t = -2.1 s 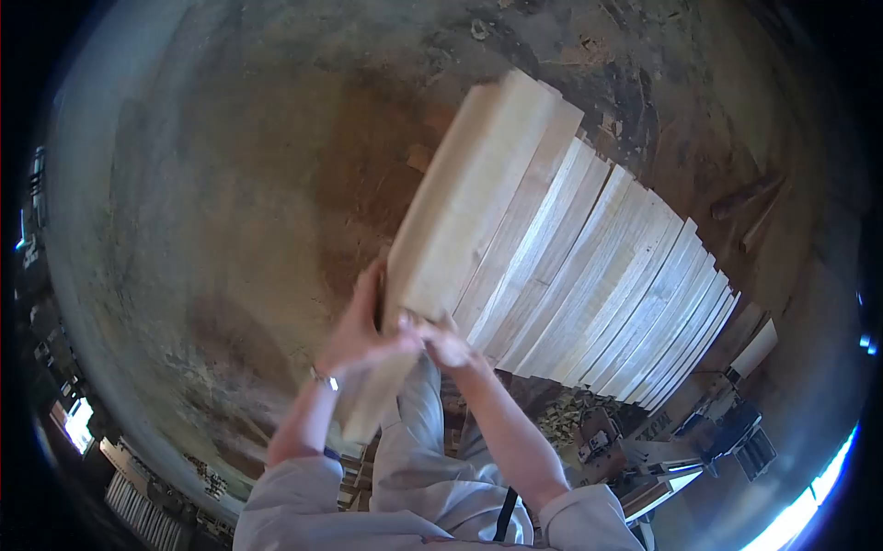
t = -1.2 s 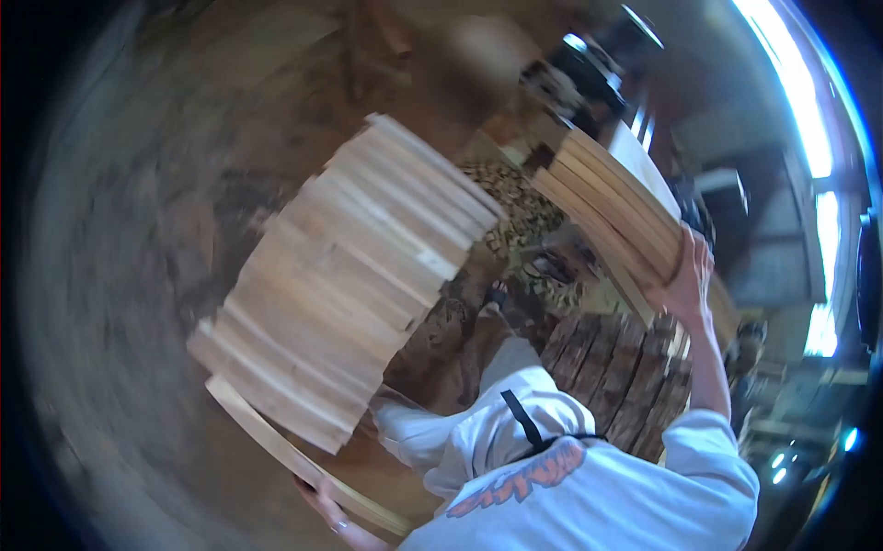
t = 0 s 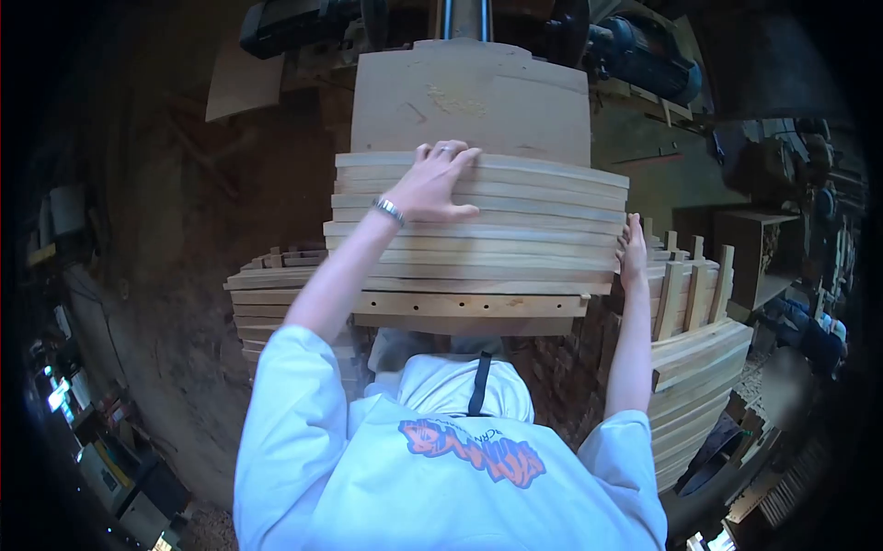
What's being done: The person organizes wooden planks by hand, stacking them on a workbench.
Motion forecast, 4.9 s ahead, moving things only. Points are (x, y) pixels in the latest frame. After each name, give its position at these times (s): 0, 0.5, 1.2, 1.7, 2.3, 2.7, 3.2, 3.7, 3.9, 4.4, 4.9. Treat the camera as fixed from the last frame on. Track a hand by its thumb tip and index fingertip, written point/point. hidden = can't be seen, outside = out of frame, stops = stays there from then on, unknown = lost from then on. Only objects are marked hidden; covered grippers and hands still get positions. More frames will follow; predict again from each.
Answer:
bunch of wooden planks: (472, 262) (470, 263) (470, 252) (469, 248) (470, 52) (471, 18) outside (479, 44) (477, 122) (481, 260) (495, 235)
bunch of wooden planks: (477, 196) (477, 195) (473, 185) (473, 174) (474, 15) outside outside (476, 10) (474, 69) (475, 162) (480, 158)
sliding wooden saw table: (472, 172) (472, 172) (472, 172) (471, 164) (473, 18) (476, 1) outside (475, 14) (475, 71) (469, 167) (469, 167)
left hand: (462, 218)/(475, 158) (320, 169)/(345, 178) (329, 230)/(343, 226) (482, 165)/(466, 142) outside outside outside outside (486, 52)/(475, 27) (492, 196)/(491, 153) (453, 194)/(482, 117)
right hand: (636, 217)/(629, 217) (633, 170)/(607, 179) (622, 220)/(597, 223) (444, 269)/(468, 242) (451, 53)/(475, 37) unknown

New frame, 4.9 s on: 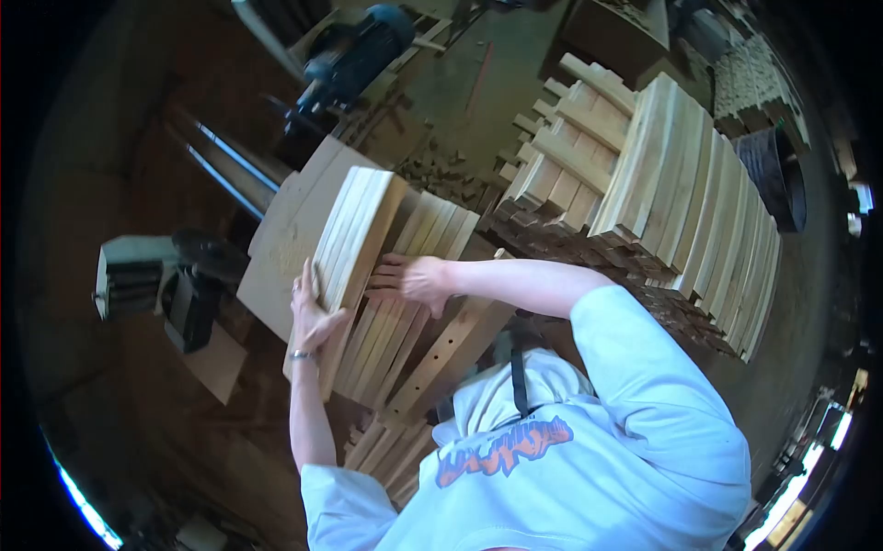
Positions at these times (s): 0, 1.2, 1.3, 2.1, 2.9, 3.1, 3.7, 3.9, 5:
bunch of wooden planks: (400, 300) (733, 217) (731, 199) (664, 153) hidden hidden hidden hidden hidden
bunch of wooden planks: (345, 269) (604, 148) (606, 148) (607, 125) hidden hidden hidden hidden hidden
bunch of wooden planks: hidden hidden hidden hidden (529, 515) (529, 515) (527, 505) (532, 528) (338, 354)
left hand: (346, 315)/(306, 259) (648, 150)/(597, 126) (652, 155)/(603, 118) (640, 140)/(623, 122) (532, 508)/(527, 510) (547, 506)/(552, 507) (536, 504)/(531, 499) (546, 519)/(540, 519) (523, 512)/(507, 512)
right hand: (427, 325)/(366, 293) (743, 242)/(742, 224) (748, 220)/(728, 212) (634, 152)/(651, 120) (553, 379)/(549, 363) (455, 463)/(443, 458) (533, 508)/(527, 499) (552, 525)/(541, 514) (381, 322)/(319, 304)

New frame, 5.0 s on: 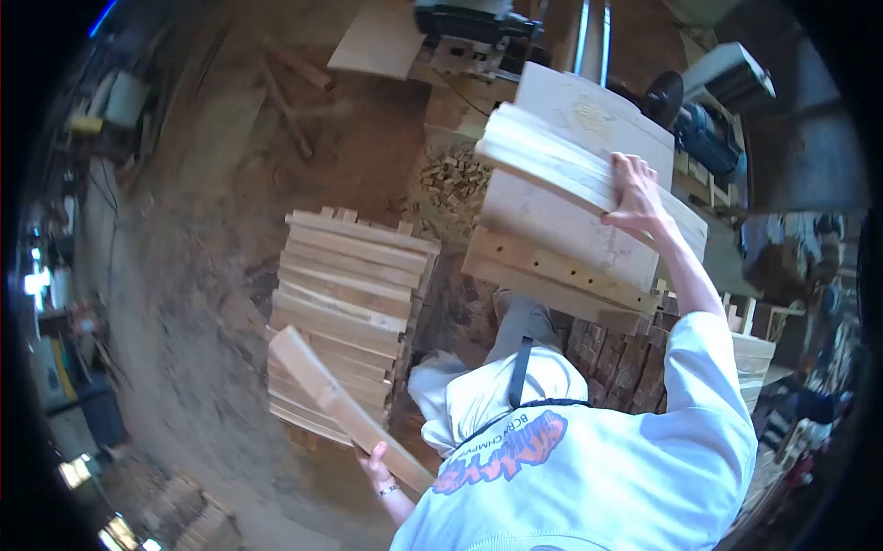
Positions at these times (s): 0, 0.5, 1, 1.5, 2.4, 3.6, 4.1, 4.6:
sliding wooden saw table: (577, 193) (577, 193) (577, 193) (577, 193) (603, 112) (606, 41) (599, 95) (569, 189)
bunch of wooden planks: (586, 179) (595, 239) (573, 252) (571, 250) (596, 157) (613, 52) (607, 123) (594, 241)
bunch of wooden planks: (352, 417) (589, 174) (606, 186) (589, 194) (604, 114) (608, 33) (610, 89) (601, 185)
left hand: (382, 446)/(356, 426) (564, 200)/(579, 130) (552, 143)/(550, 125) (504, 116)/(488, 127) (615, 101)/(610, 87) (618, 17)/(612, 11) (618, 82)/(614, 68) (607, 197)/(617, 163)
right hand: (610, 215)/(616, 156) (585, 242)/(615, 209) (675, 245)/(664, 252) (684, 212)/(669, 215) (589, 149)/(606, 135) (602, 46)/(614, 38) (589, 118)/(609, 105) (663, 206)/(673, 220)

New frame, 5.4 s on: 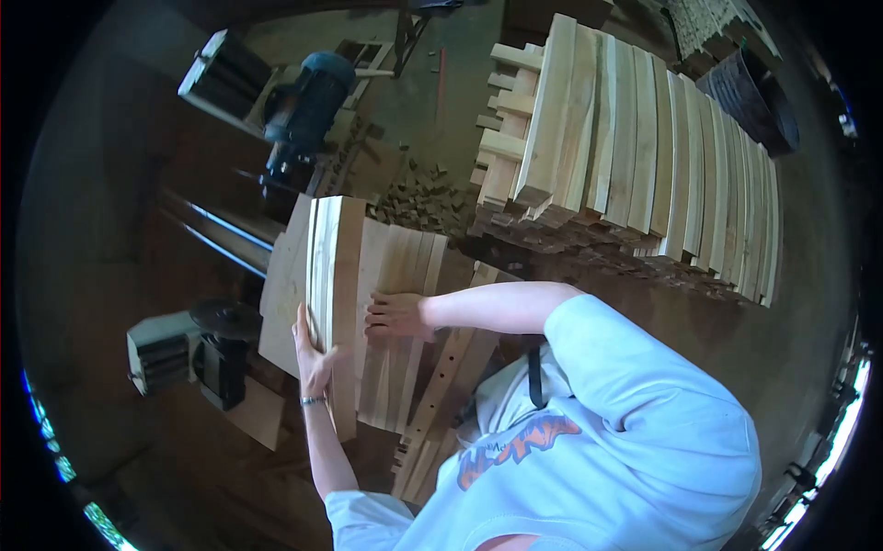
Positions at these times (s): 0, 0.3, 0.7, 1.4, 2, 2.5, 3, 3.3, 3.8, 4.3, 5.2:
bunch of wooden planks: (395, 324) (443, 306) (680, 223) (761, 249) (759, 268) hidden hidden hidden hidden hidden hidden
bunch of wooden planks: (333, 303) (304, 235) (478, 103) (513, 123) (559, 94) (559, 94) (559, 94) (559, 94) (559, 94) (559, 94) hidden
wooden plank: hidden hidden hidden hidden hidden hidden (741, 260) (711, 241) (718, 240) (711, 236) hidden
wooden plank: hidden hidden hidden hidden hidden (733, 221) (560, 162) (552, 137) stops
wooden plank: hidden hidden hidden hidden hidden (749, 217) (566, 154) (644, 128) (707, 188) (702, 185) hidden
wooden plank: hidden hidden hidden hidden hidden (744, 211) (585, 144) (656, 114) (690, 180) (664, 114) hidden
left hand: (340, 350)/(300, 303) (332, 297)/(284, 214) (482, 91)/(479, 94) (509, 113)/(505, 120) (757, 262)/(769, 245) (735, 212)/(741, 191) (502, 127)/(521, 102) (578, 102)/(585, 71) (689, 183)/(688, 156) (601, 91)/(581, 51) (534, 300)/(514, 305)
right hand: (425, 350)/(368, 333) (460, 339)/(392, 324) (701, 263)/(714, 183) (758, 286)/(780, 229) (772, 276)/(764, 254) (769, 277)/(781, 269) (763, 281)/(769, 254) (707, 260)/(725, 216) (708, 259)/(752, 200) (707, 256)/(727, 189) (699, 350)/(676, 290)

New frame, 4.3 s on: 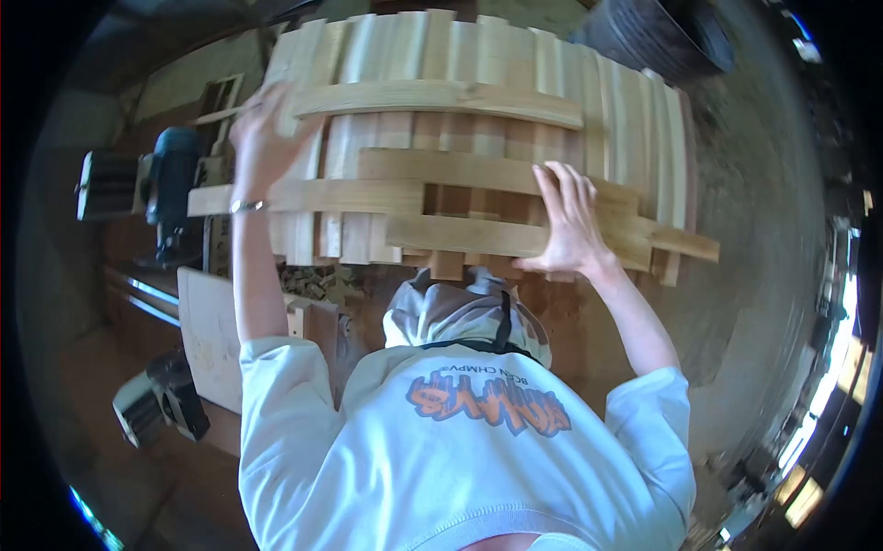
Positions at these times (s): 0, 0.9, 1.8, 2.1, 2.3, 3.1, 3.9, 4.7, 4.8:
wooden plank: (421, 98) hidden hidden hidden hidden hidden (432, 72) stops
bunch of wooden planks: hidden hidden (502, 450) (508, 473) (477, 503) (253, 389) (312, 350) (295, 369) (290, 372)
bunch of wooden planks: hidden hidden (480, 466) (480, 466) (494, 460) (424, 503) (252, 353) (261, 339) (261, 339)
left hand: (319, 119)/(288, 84) (326, 339)/(316, 343) (508, 456)/(509, 444) (518, 469)/(521, 464) (503, 457)/(507, 449) (430, 500)/(428, 510) (237, 390)/(217, 385) (286, 437)/(298, 426) (274, 449)/(278, 433)
right hand: (520, 262)/(540, 169) (462, 403)/(416, 341) (504, 462)/(498, 453) (523, 486)/(511, 473) (495, 506)/(471, 491) (265, 379)/(228, 388) (259, 282)/(277, 259) (241, 279)/(261, 273) (237, 265)/(256, 264)

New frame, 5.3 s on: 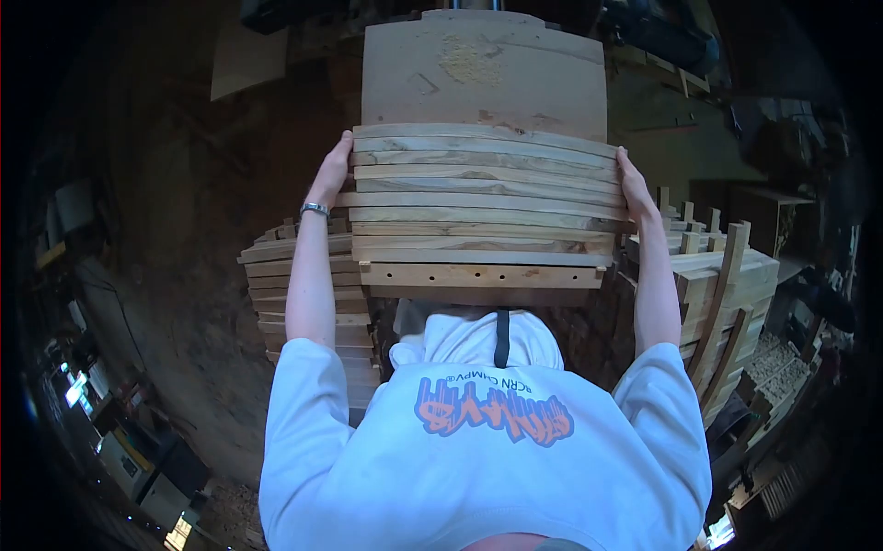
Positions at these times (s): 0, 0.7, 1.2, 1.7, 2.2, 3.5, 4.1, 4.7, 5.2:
sliding wooden saw table: (483, 145) (483, 145) (483, 145) (483, 145) (486, 147) outside outside (492, 78) (532, 168)
bunch of wooden planks: (483, 229) (483, 229) (483, 229) (483, 227) (479, 238) outside outside (490, 145) (516, 232)
bunch of wooden planks: (486, 160) (484, 161) (485, 164) (485, 157) (485, 149) outside outside (487, 80) (472, 121)
left hand: (352, 135)/(366, 145) (355, 122)/(365, 136) (353, 130)/(360, 137) (349, 212)/(352, 204) (489, 217)/(474, 182) outside outside (507, 95)/(507, 52) (483, 164)/(497, 99)
right hand: (623, 149)/(613, 152) (620, 138)/(601, 154) (613, 150)/(612, 157) (608, 216)/(605, 217) (454, 260)/(479, 231) outside outside (452, 161)/(493, 121) (512, 198)/(529, 186)

